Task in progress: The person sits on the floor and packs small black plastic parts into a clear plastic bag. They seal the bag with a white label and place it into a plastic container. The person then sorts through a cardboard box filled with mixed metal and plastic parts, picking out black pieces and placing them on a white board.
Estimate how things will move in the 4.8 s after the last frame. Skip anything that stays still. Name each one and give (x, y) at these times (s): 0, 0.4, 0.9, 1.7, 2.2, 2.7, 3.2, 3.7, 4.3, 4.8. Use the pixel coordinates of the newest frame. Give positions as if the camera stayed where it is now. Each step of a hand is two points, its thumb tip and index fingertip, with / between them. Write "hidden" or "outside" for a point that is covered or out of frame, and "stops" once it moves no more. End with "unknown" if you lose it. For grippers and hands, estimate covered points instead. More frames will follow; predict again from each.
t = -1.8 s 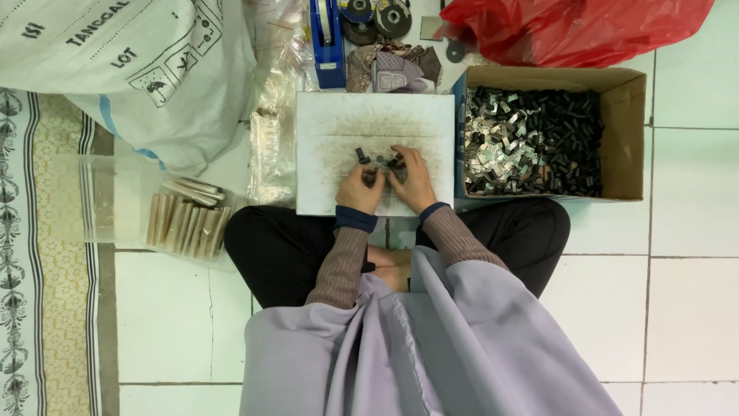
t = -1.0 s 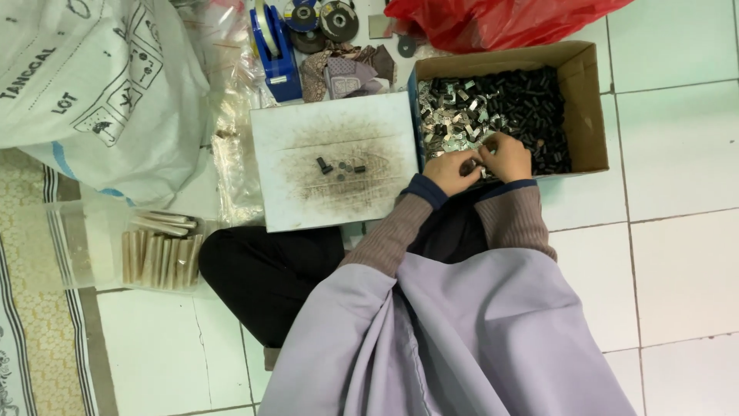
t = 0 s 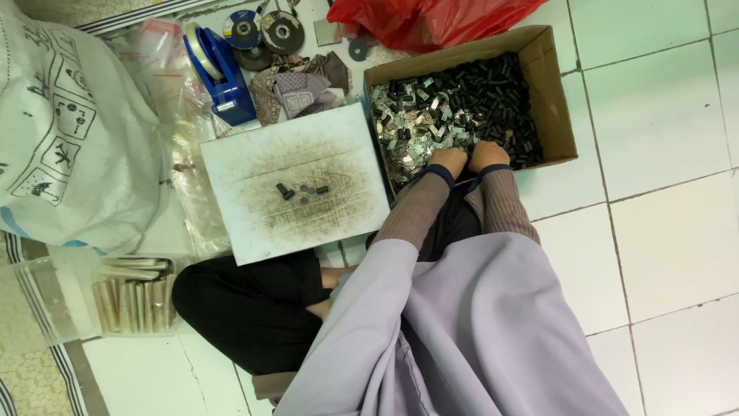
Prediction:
small black plastic piece: hidden hidden hidden hidden (491, 100) (325, 177) (316, 177) (307, 177) stops
left hand: (454, 162)/(454, 169) (456, 161)/(460, 162) (458, 138)/(460, 129) (447, 129)/(445, 124) (367, 179)/(367, 171) (306, 189)/(304, 185) (322, 190)/(317, 179) (467, 153)/(470, 147) (452, 160)/(453, 167) (451, 166)/(455, 166)
right hand: (475, 159)/(480, 165) (475, 159)/(481, 162) (471, 145)/(476, 146) (488, 123)/(490, 110) (483, 108)/(490, 94) (323, 182)/(317, 162) (351, 167)/(349, 147) (489, 140)/(497, 134) (478, 149)/(486, 152) (478, 152)/(484, 153)

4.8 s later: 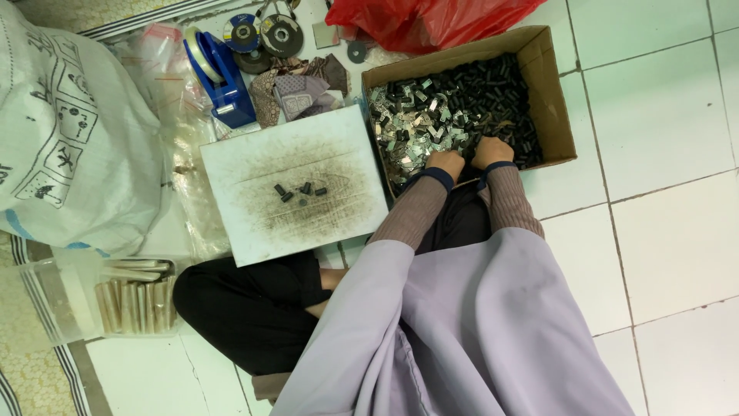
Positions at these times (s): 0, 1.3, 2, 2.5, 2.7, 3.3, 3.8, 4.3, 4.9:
small black plastic piece: hidden (441, 139) (371, 151) (290, 211) (292, 211) hidden hidden hidden (297, 196)
left hand: (449, 171)/(453, 171) (446, 140)/(442, 129) (386, 144)/(381, 134) (298, 207)/(288, 203) (298, 205)/(288, 201) (307, 218)/(299, 208) (300, 207)/(297, 209) (306, 197)/(297, 193) (364, 181)/(365, 176)
right hand: (475, 157)/(482, 158) (466, 121)/(469, 118) (395, 148)/(394, 134) (314, 199)/(311, 187) (306, 198)/(301, 188) (312, 213)/(305, 200) (326, 197)/(319, 185) (344, 190)/(342, 178) (369, 183)/(363, 172)

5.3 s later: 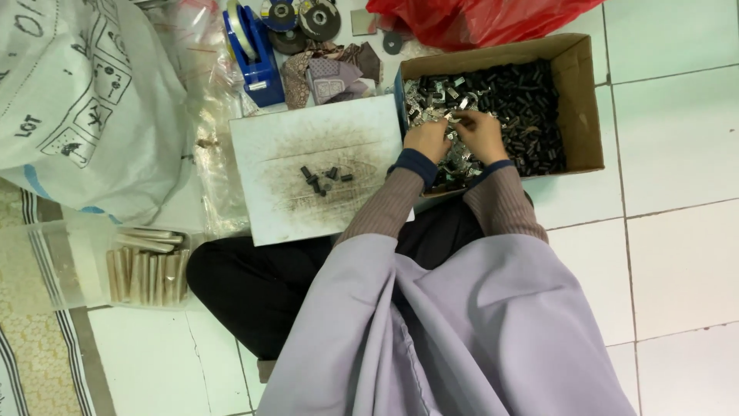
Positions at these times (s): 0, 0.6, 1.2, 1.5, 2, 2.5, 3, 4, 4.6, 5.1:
small black plastic piece: hidden (435, 131) (301, 166) (306, 170) (313, 178) stops
small black plastic piece: hidden (461, 120) (346, 164) (343, 167) (337, 172) stops
left hand: (447, 136)/(444, 127) (443, 130)/(440, 124) (313, 168)/(312, 167) (319, 163)/(311, 152) (450, 142)/(452, 133) (454, 159)/(453, 151) (452, 166)/(453, 153) (459, 140)/(458, 130) (445, 159)/(447, 157) (443, 169)/(440, 174)
right hand: (456, 123)/(455, 113) (447, 115)/(451, 109) (336, 176)/(338, 161) (351, 166)/(352, 152) (490, 145)/(498, 139) (492, 152)/(502, 149) (489, 144)/(502, 142) (509, 130)/(507, 126) (499, 157)/(510, 153) (493, 161)/(502, 157)

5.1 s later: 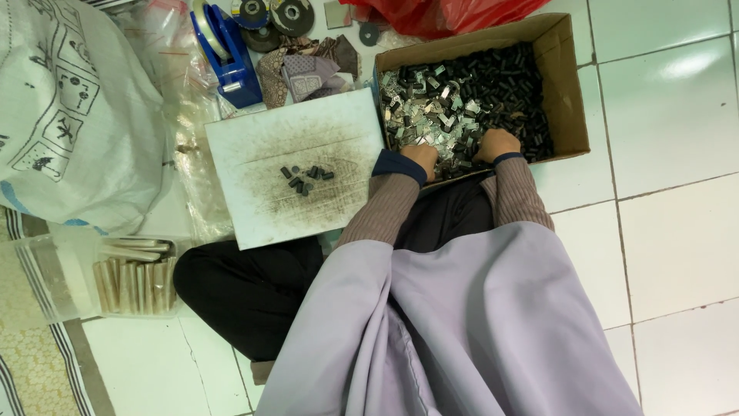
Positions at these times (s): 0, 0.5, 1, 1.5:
left hand: (428, 166)/(425, 172) (440, 172)/(430, 162) (440, 171)/(433, 161) (457, 130)/(455, 122)
right hand: (478, 155)/(487, 150) (474, 158)/(484, 154) (471, 159)/(481, 155) (453, 130)/(455, 130)

